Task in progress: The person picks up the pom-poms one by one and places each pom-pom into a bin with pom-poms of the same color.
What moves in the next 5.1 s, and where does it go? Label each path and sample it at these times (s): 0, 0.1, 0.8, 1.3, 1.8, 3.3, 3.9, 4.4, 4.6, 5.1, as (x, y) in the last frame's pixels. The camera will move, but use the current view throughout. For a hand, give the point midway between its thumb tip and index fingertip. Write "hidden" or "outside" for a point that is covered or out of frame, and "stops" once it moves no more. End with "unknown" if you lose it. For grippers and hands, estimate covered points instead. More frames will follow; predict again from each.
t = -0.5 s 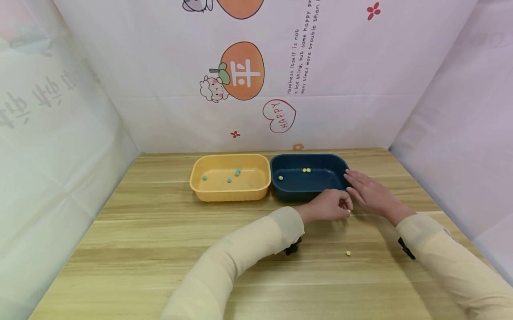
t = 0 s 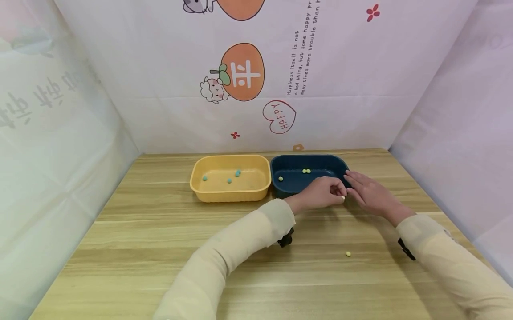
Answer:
small yellow pom-pom: (344, 197) (341, 193) (322, 173) (315, 170) hidden hidden hidden hidden hidden hidden
left hand: (349, 198) (347, 194) (328, 174) (321, 172) (317, 170) (336, 194) (353, 228) (360, 249) (361, 254) (356, 256)

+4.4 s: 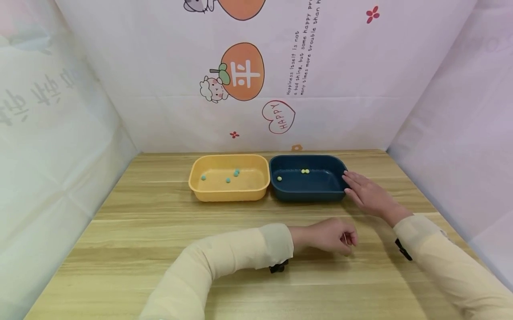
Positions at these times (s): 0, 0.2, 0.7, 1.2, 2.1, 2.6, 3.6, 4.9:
small yellow pom-pom: (346, 254) (346, 254) (346, 254) (347, 254) (347, 255) (349, 255) (352, 233) (316, 173)
left hand: (358, 249) (359, 254) (354, 256) (353, 256) (352, 257) (354, 253) (359, 234) (322, 174)

